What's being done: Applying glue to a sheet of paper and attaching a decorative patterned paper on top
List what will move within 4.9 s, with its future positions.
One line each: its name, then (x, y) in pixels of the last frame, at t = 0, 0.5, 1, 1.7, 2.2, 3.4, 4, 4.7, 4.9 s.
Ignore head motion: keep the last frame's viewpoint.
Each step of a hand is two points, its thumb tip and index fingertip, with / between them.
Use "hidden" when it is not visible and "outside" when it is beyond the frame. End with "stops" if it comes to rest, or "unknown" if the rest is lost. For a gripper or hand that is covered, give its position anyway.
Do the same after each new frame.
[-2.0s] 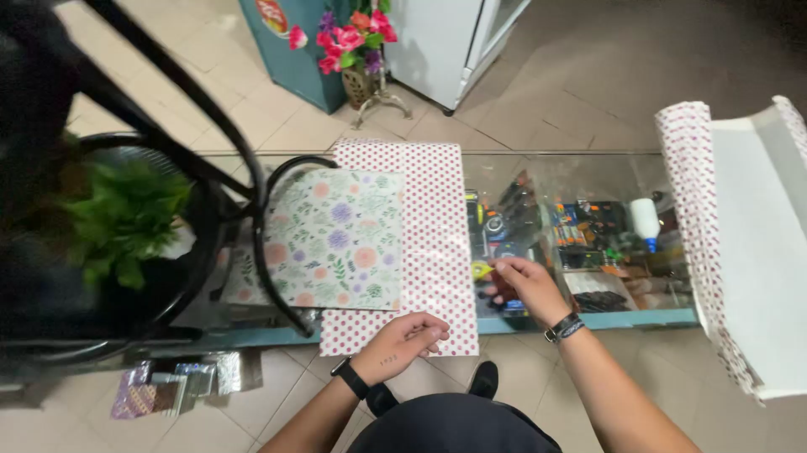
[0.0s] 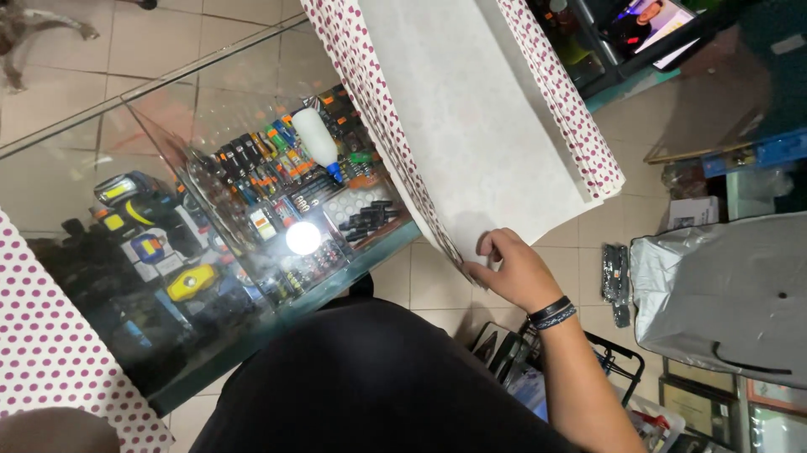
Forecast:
stack of polka-dot wrapping paper sheets: (464, 120) (456, 120) (471, 124) (533, 137) (550, 138) (550, 138) (556, 140) (551, 132) (552, 131)
right hand: (467, 269)/(486, 255) (482, 272)/(491, 251) (489, 276)/(491, 265) (492, 275)/(496, 265) (491, 272)/(497, 262) (488, 270)/(493, 267) stops

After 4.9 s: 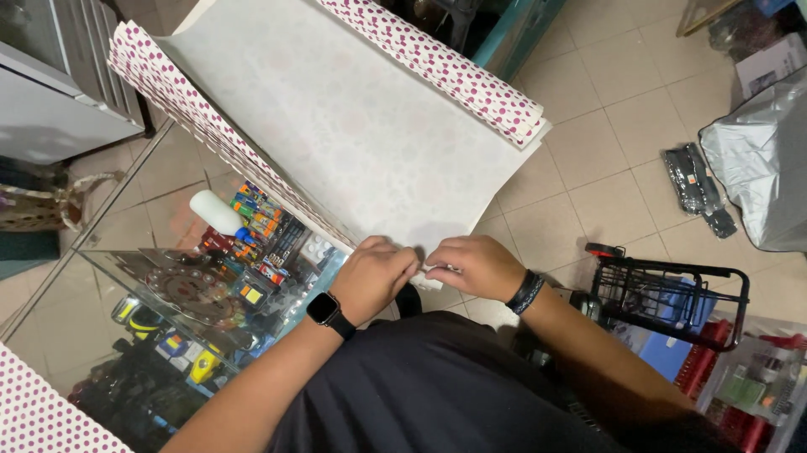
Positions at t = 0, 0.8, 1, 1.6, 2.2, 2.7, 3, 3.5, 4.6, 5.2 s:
stack of polka-dot wrapping paper sheets: (353, 132) (354, 134) (355, 137) (330, 142) (334, 126) (344, 128) (360, 138) (419, 204) (658, 247) (698, 186)
left hand: (419, 269)/(405, 271) (420, 280)/(419, 265) (423, 285)/(414, 267) (335, 215)/(269, 199) (321, 199)/(272, 201) (299, 180)/(292, 180) (298, 178)/(293, 180) (340, 240)/(334, 226) (564, 269)/(553, 245) (615, 210)/(603, 197)
right hand: (430, 273)/(430, 267) (433, 271)/(435, 261) (441, 262)/(443, 251) (456, 127)/(478, 90) (444, 102)/(456, 74) (428, 81)/(440, 68) (448, 91)/(456, 85) (530, 155)/(542, 144) outside outside

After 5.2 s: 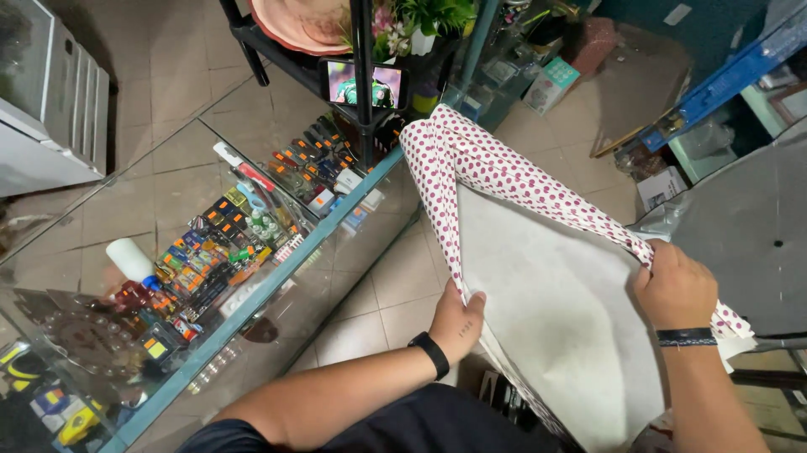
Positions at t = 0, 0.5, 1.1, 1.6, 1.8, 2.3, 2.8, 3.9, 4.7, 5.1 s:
stack of polka-dot wrapping paper sheets: (549, 277) (534, 256) (502, 209) (488, 167) (470, 156) (464, 142) (454, 144) (441, 135) (443, 147) (443, 148)
left hand: (478, 290)/(475, 279) (467, 275)/(458, 263) (444, 233)/(435, 226) (422, 189)/(411, 186) (403, 169)/(393, 169) (414, 133)/(390, 141) (419, 173)/(405, 169) (405, 174)/(388, 168) (412, 177)/(398, 194) (414, 171)/(399, 183)
right hand: (654, 272)/(653, 249) (641, 260)/(641, 240) (593, 201)/(595, 186) (546, 134)/(546, 124) (527, 121)/(529, 114) (504, 98)/(507, 97) (488, 85)/(490, 85) (482, 102)/(487, 96) (514, 148)/(514, 144) (503, 156)/(502, 155)

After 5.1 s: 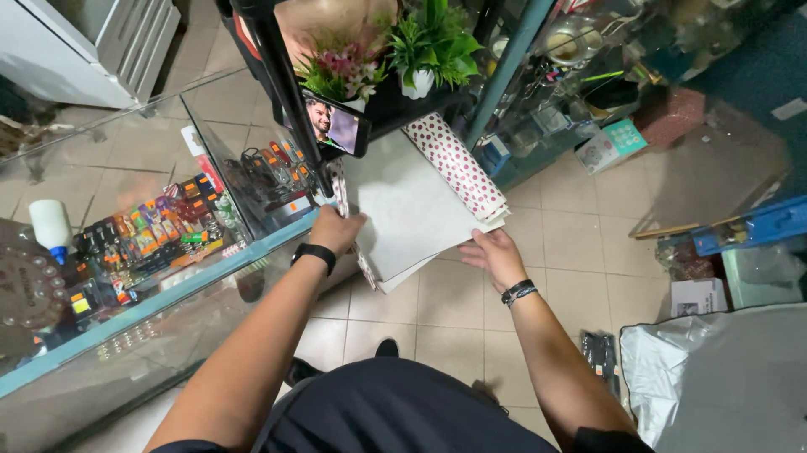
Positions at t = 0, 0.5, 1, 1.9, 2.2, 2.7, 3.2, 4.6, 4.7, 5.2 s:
stack of polka-dot wrapping paper sheets: (410, 199) (415, 189) (410, 183) (409, 185) (409, 187) (408, 185) (407, 185) (414, 179) stops
left hand: (365, 215)/(352, 221) (380, 190)/(349, 193) (389, 206)/(344, 203) (354, 300)/(347, 296) (358, 309)/(352, 306) (357, 317)/(352, 314) (361, 320)/(360, 314) (376, 226)/(373, 218) (373, 232)/(371, 220) (375, 240)/(375, 230)
right hand: (473, 228)/(479, 224) (454, 208)/(456, 203) (453, 221)/(449, 228) (480, 211)/(484, 208) (483, 211)/(482, 210) (496, 204)/(493, 200) (475, 213)/(472, 210) (436, 239)/(437, 225) (427, 245)/(425, 234) (411, 254)/(408, 245)

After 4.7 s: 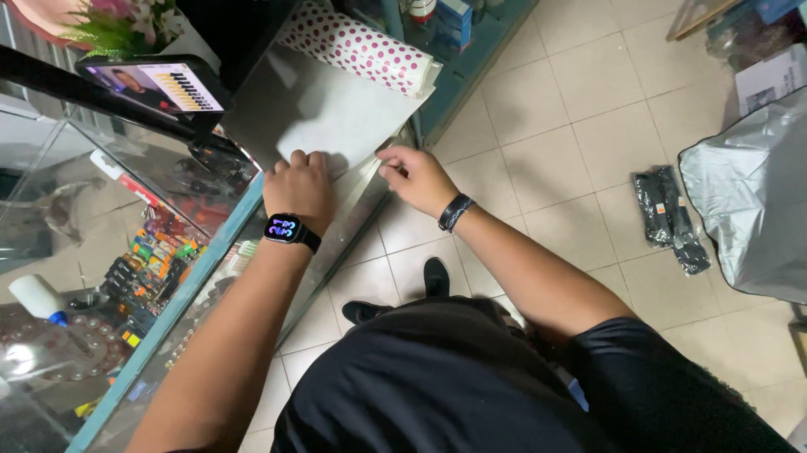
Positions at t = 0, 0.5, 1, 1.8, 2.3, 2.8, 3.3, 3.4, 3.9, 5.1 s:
stack of polka-dot wrapping paper sheets: (334, 103) (325, 106) (327, 102) (332, 104) (333, 100) (332, 107) (341, 110) (344, 111) (347, 114) (343, 118)
white-backed floral paper sheet: hidden hidden hidden hidden hidden (426, 119) (445, 132) (446, 140) (468, 180) (556, 205)
left hand: (320, 182)/(314, 170) (321, 191)/(318, 180) (335, 196)/(317, 169) (296, 171)/(298, 161) (296, 165)/(298, 153) (314, 200)/(333, 189) (363, 209)/(371, 201) (361, 205)/(367, 197) (361, 204)/(367, 188) (344, 186)/(347, 186)
right hand: (385, 170)/(379, 159) (370, 188)/(368, 178) (361, 165)/(358, 152) (365, 176)/(365, 175) (353, 153)/(360, 162) (381, 171)/(384, 176) (406, 193)/(408, 209) (408, 194)/(412, 215) (476, 219)/(486, 241) (662, 286)/(697, 309)

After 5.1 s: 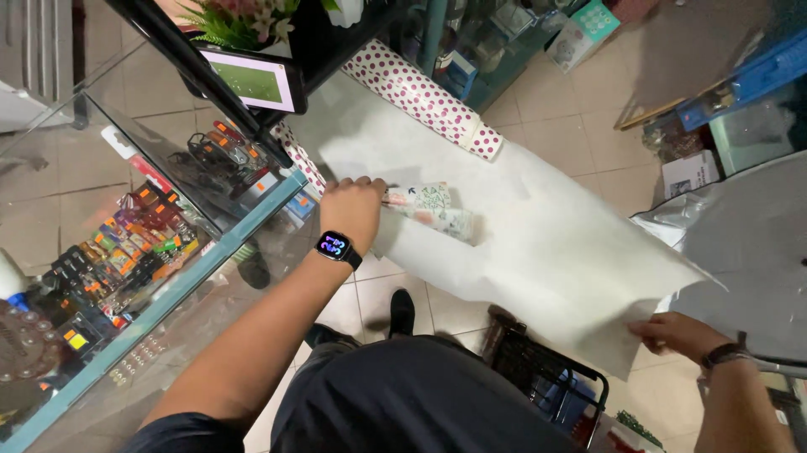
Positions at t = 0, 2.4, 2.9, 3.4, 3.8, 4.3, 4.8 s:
stack of polka-dot wrapping paper sheets: (378, 138) outside stops
white-backed floral paper sheet: (542, 245) outside outside outside outside outside (27, 293)
white glue bottle with blue cap: (9, 283) hidden hidden hidden outside (80, 223) (96, 144)
left hand: (370, 199)/(373, 200) outside outside outside outside outside outside

